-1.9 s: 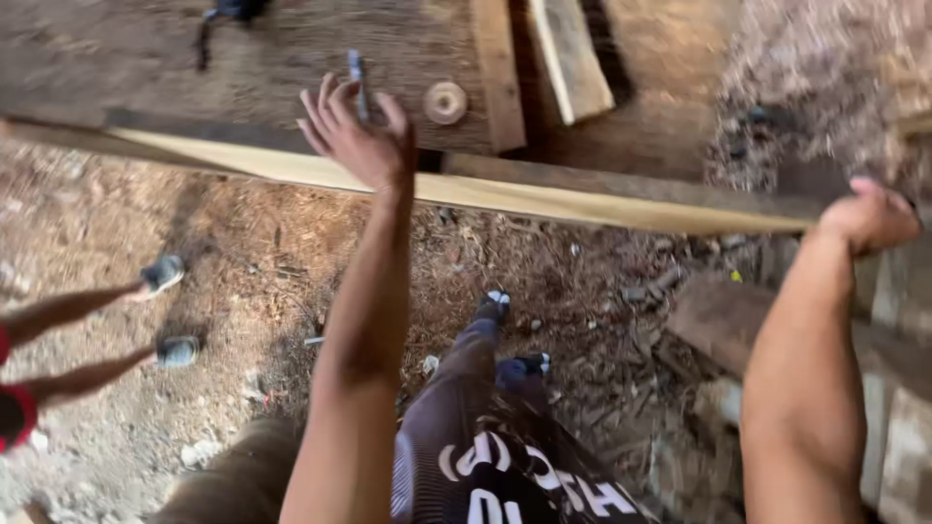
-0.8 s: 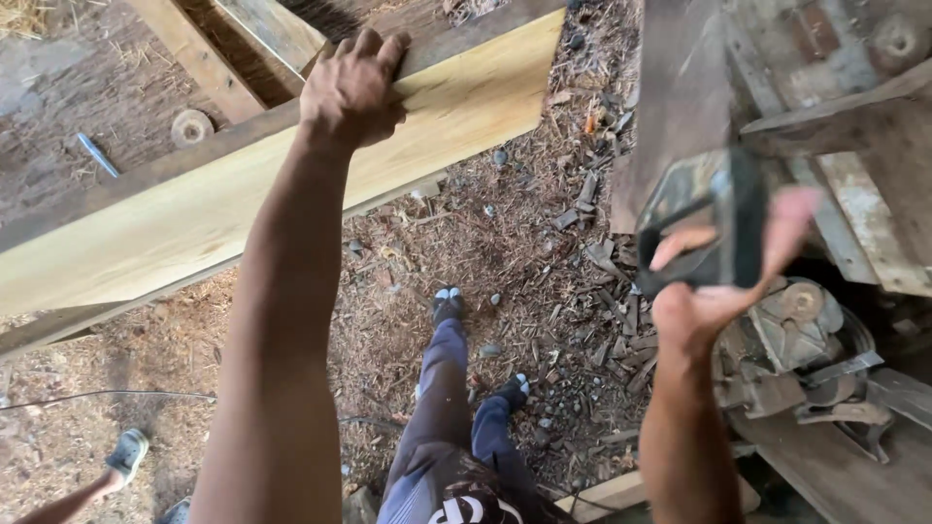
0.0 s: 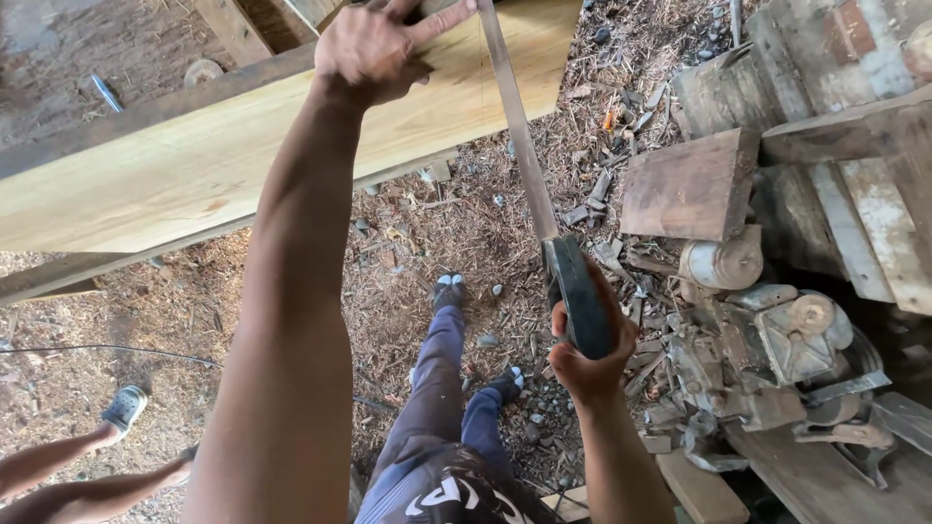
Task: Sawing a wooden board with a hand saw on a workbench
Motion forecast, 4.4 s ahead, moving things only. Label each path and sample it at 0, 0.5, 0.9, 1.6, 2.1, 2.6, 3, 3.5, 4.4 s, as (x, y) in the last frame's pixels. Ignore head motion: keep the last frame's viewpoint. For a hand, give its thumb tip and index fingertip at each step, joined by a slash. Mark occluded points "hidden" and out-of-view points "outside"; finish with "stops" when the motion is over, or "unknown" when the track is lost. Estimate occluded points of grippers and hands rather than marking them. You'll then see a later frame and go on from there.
hand saw with dark handle: (532, 175) (545, 258) (524, 242) (526, 243) (508, 207) (492, 117) (521, 228) (502, 161) (534, 245)
long pale wooden board: (255, 146) (247, 144) (241, 153) (247, 147) (240, 151) (238, 149) (248, 128) (239, 133) (243, 121)
left hand: (431, 71)/(469, 5) (425, 72)/(454, 10) (415, 81)/(438, 20) (424, 71)/(392, 62) (416, 81)/(442, 23) (419, 75)/(404, 61) (430, 72)/(461, 1) (417, 68)/(386, 10) (431, 66)/(395, 20)
right hand: (567, 339)/(584, 270) (575, 434)/(586, 393) (548, 411)/(580, 348) (562, 445)/(580, 381) (555, 346)/(543, 320) (508, 253)/(527, 189) (556, 422)/(576, 359) (537, 320)/(546, 279) (558, 422)/(586, 379)

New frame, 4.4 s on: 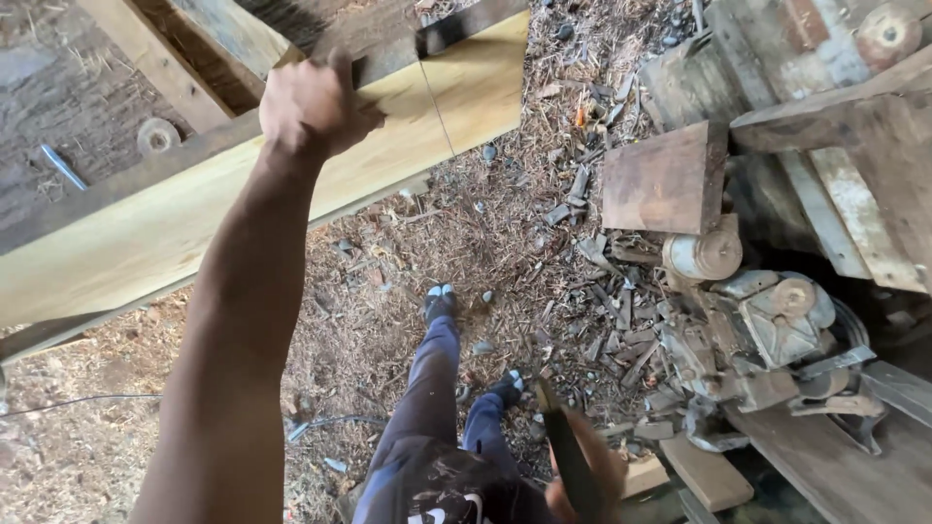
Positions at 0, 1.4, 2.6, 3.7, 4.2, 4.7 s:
hand saw with dark handle: (505, 284) (467, 229) (521, 43) outside outside outside
long pale wooden board: (197, 196) (204, 202) (206, 189) (230, 157) (131, 163) (154, 166)
left hand: (384, 115)/(341, 72) (372, 120)/(339, 94) (355, 88)/(334, 76) (339, 74)/(327, 65) outside outside
right hand: (543, 463)/(568, 415) (515, 362)/(516, 350) (608, 303)/(615, 264) (290, 11)/(196, 1) outside (549, 28)/(513, 43)

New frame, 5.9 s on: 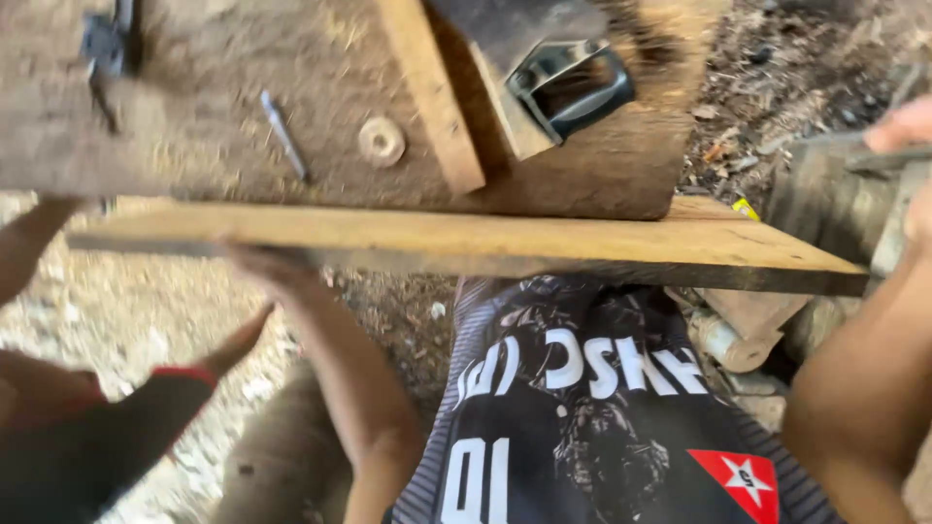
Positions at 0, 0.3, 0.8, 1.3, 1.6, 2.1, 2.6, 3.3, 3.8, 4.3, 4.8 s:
hand saw with dark handle: (502, 17) (529, 4) (710, 64) (787, 461) (727, 463) (692, 374) (659, 386) (660, 411) (665, 324) (709, 244) (688, 305)
long pale wooden board: (459, 245) (425, 249) (410, 247) (437, 251) (436, 243) (481, 304) (491, 302) (488, 292) (474, 304) (468, 297) (476, 303)
left hand: (232, 239)/(243, 231) (390, 239)/(318, 260) (372, 240)/(311, 266) (366, 243)/(306, 261) (356, 226)/(302, 247) (614, 294)/(621, 243) (619, 271)/(615, 243) (619, 258)/(613, 234) (625, 270)/(609, 232) (613, 260)/(599, 229) (614, 254)/(603, 241)

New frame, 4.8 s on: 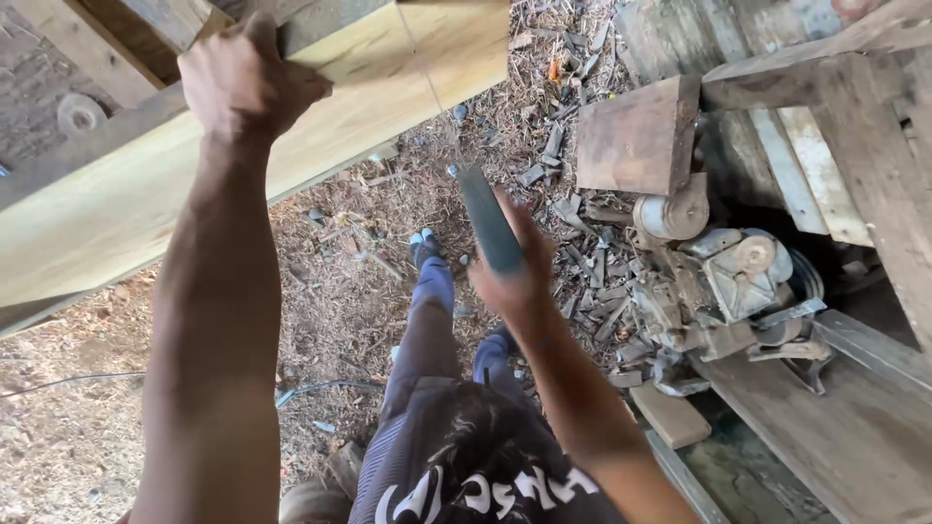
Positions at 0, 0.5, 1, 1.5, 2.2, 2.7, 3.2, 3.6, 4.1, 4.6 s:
hand saw with dark handle: (434, 95) (485, 243) (454, 167) (417, 70) (416, 90) (392, 19) (455, 146) (478, 158) (593, 299) (476, 332)
long pale wooden board: (167, 182) (172, 171) (158, 172) (159, 170) (154, 186) (155, 189) (160, 178) (160, 179) (162, 216) (165, 228)
left hand: (315, 76)/(273, 55) (320, 85)/(276, 47) (314, 91)/(272, 53) (321, 101)/(271, 60) (314, 85)/(264, 55) (315, 88)/(269, 55) (303, 73)/(265, 57) (306, 80)/(266, 51) (295, 132)/(185, 34) (288, 151)/(254, 151)
right hand: (489, 229)/(493, 206) (543, 420)/(552, 355) (502, 319)/(521, 279) (450, 186)/(451, 111) (465, 218)/(478, 173) (427, 120)/(430, 58) (510, 309)/(521, 262) (520, 313)/(555, 277) outside/(616, 502) outside/(559, 438)

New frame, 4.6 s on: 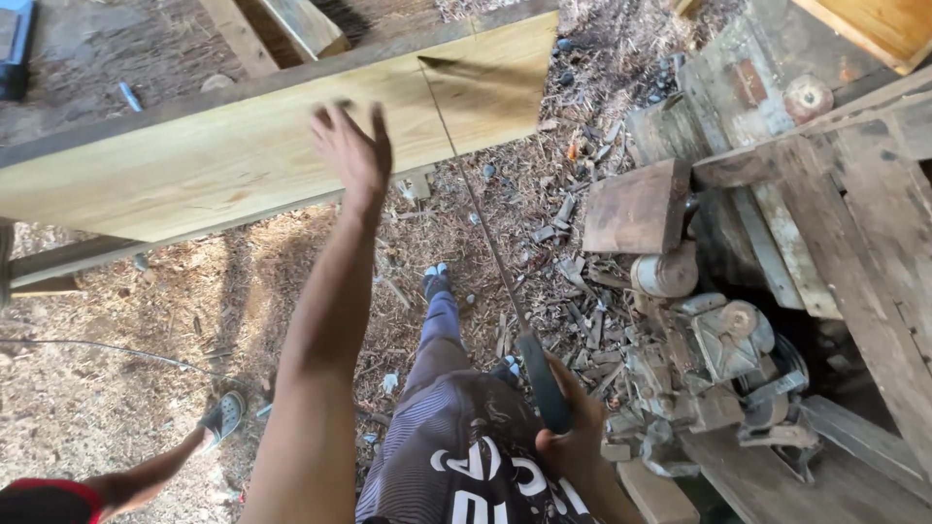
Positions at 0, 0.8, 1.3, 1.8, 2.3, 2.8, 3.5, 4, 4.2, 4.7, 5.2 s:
hand saw with dark handle: (495, 255) (517, 294) (498, 267) (495, 262) (499, 266) (527, 230) (554, 240) (593, 173) (546, 131) (510, 157) (476, 18)
long pale wooden board: (269, 138) (269, 138) (269, 138) (269, 138) (269, 138) (269, 138) (269, 138) (262, 132) (268, 124) (270, 128) (273, 113)
left hand: (383, 108)/(359, 104) (482, 198)/(507, 201) (466, 175)/(503, 182) (444, 172)/(498, 170) (449, 171)/(494, 171) (474, 177)/(499, 179) (369, 44)/(352, 33) (397, 85)/(360, 46) (415, 90)/(368, 44) (406, 82)/(375, 63) (410, 74)/(377, 58)
right hand: (538, 425)/(550, 360) outside/(557, 447) (541, 440)/(605, 460) (567, 454)/(612, 464) (563, 462)/(610, 459) (575, 442)/(567, 391) (622, 375)/(600, 363) (694, 341)/(645, 317) (585, 297)/(582, 258) (535, 295)/(551, 285) (492, 139)/(504, 118)

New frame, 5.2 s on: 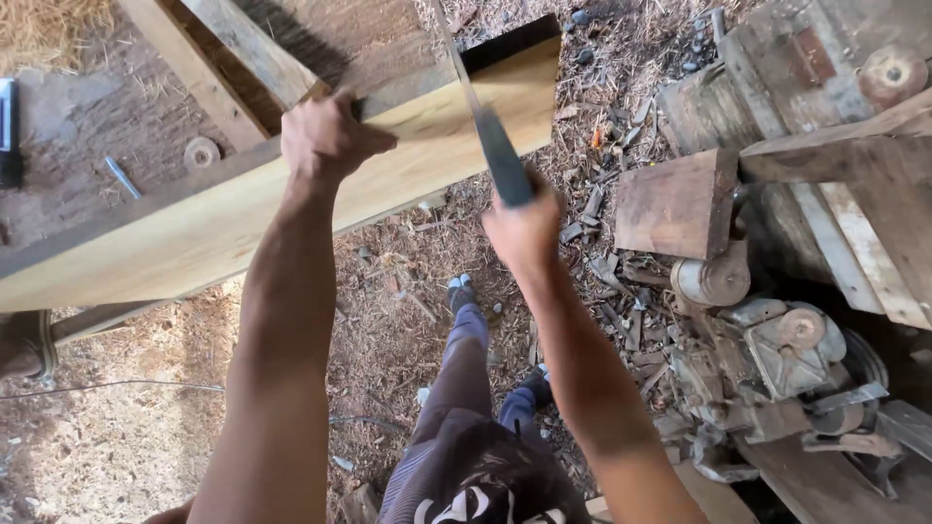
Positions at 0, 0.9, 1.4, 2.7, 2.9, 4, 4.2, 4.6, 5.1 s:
hand saw with dark handle: (463, 80) (467, 108) (453, 61) (449, 69) (483, 156) (448, 41) (487, 155) (460, 81) (526, 272)
long pale wooden board: (255, 204) (249, 215) (244, 208) (241, 216) (237, 219) (245, 215) (241, 222) (241, 215) (251, 216)
right hand: (497, 214)/(508, 191) (506, 247)/(503, 235) (483, 206)/(488, 190) (481, 205)/(488, 192) (514, 295)/(525, 268) (478, 172)/(480, 152) (519, 282)/(525, 268) (495, 209)/(499, 201) (558, 422)/(566, 420)

